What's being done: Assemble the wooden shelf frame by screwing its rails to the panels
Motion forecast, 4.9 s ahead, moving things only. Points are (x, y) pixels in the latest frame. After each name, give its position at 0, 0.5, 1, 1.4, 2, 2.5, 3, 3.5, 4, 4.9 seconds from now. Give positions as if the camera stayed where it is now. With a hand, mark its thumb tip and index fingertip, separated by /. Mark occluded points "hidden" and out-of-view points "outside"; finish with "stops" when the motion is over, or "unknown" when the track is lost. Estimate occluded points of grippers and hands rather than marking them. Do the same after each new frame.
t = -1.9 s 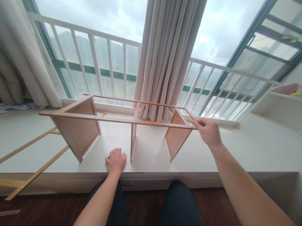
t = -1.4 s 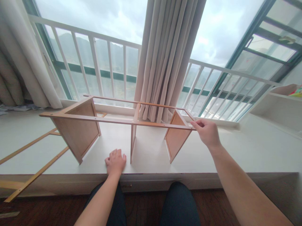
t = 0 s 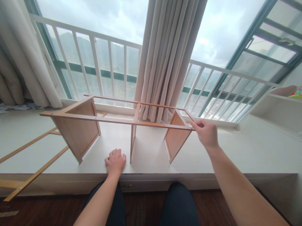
right hand: (190, 122)/(195, 128) (191, 122)/(195, 128) (191, 122)/(196, 127) (194, 121)/(196, 124) (194, 121)/(195, 124) (193, 121)/(194, 125) (193, 123)/(194, 126) (192, 122)/(192, 123) (195, 126)/(193, 122) (197, 122)/(196, 121)

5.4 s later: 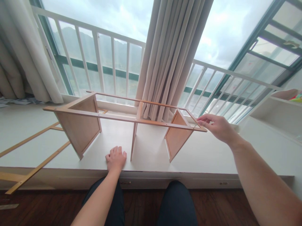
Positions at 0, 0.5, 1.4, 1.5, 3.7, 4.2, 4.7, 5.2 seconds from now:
small metal hex key: (197, 123) (196, 123) (196, 124) (196, 124) (191, 120) stops
left hand: (123, 152)/(122, 150) (123, 152)/(122, 150) (123, 152)/(122, 149) (123, 152)/(122, 149) (120, 152)/(120, 148) (122, 161)/(117, 166) unknown
right hand: (198, 122)/(198, 122) (197, 121)/(198, 124) (194, 120)/(199, 124) (194, 119)/(201, 124) (171, 196)/(167, 196) (163, 189)/(163, 190) (165, 198)/(166, 202) (213, 122)/(210, 121)

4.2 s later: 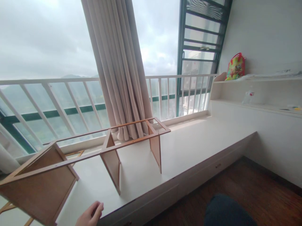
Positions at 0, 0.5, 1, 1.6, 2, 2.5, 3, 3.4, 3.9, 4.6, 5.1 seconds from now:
right hand: (161, 211)/(163, 211) (155, 220)/(158, 225) (165, 127)/(165, 126) (159, 126)/(158, 125) (159, 126)/(159, 124) (161, 127)/(158, 125) (160, 127)/(158, 126) (161, 127)/(158, 127) (159, 127)/(156, 127) stops

